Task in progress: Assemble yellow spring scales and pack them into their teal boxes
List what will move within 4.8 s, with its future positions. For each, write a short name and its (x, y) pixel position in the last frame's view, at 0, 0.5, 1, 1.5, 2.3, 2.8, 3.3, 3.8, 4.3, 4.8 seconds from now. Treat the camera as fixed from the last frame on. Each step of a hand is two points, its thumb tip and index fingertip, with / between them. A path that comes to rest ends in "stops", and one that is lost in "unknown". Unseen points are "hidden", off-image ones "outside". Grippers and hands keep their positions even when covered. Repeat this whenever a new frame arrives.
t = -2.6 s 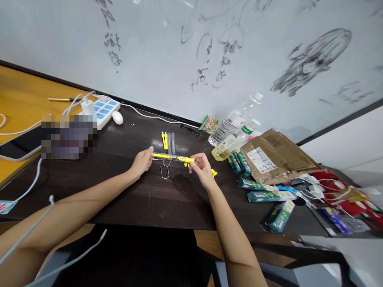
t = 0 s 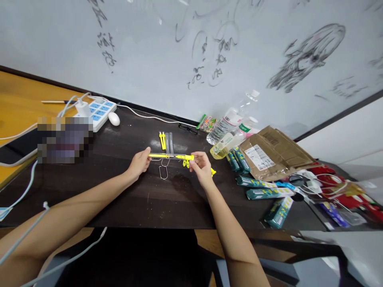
left hand: (150, 148)/(148, 158) (152, 150)/(150, 160) (163, 158)/(163, 159) (164, 157)/(161, 161) (163, 156)/(160, 162) (163, 156)/(161, 162) (163, 157)/(161, 162) (164, 156)/(159, 161) stops
right hand: (190, 161)/(193, 156) (190, 162)/(192, 156) (194, 157)/(195, 155) (198, 156)/(197, 153) (196, 158)/(197, 155) (194, 159)/(197, 154) (191, 161)/(194, 155) (194, 158)/(195, 155) (194, 159)/(196, 153) (205, 166)/(203, 165)

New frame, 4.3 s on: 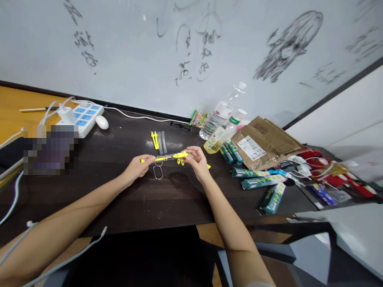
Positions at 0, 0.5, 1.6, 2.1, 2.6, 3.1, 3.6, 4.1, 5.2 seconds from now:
small yellow end cap: hidden (195, 158) (194, 159) (187, 155) stops
left hand: (157, 158)/(154, 162) (156, 156)/(152, 161) (153, 154)/(144, 162) (152, 153)/(149, 161) stops
right hand: (187, 157)/(188, 150) (199, 162)/(197, 161) (196, 160)/(194, 158) (186, 157)/(188, 154) (187, 156)/(188, 157) (187, 157)/(188, 159) (187, 157)/(188, 161) (187, 161)/(188, 156) (187, 159)/(188, 156)

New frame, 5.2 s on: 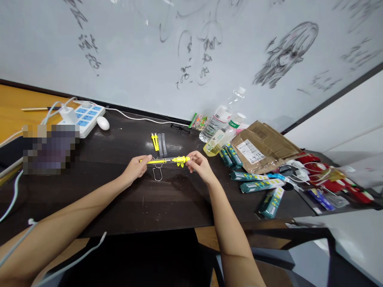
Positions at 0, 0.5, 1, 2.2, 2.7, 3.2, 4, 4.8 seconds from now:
right hand: (187, 161)/(188, 158) (189, 157)/(188, 167) (188, 157)/(188, 167) (189, 157)/(188, 160) (188, 158)/(188, 161) (188, 158)/(187, 161) (187, 159)/(187, 167) (187, 159)/(187, 161)

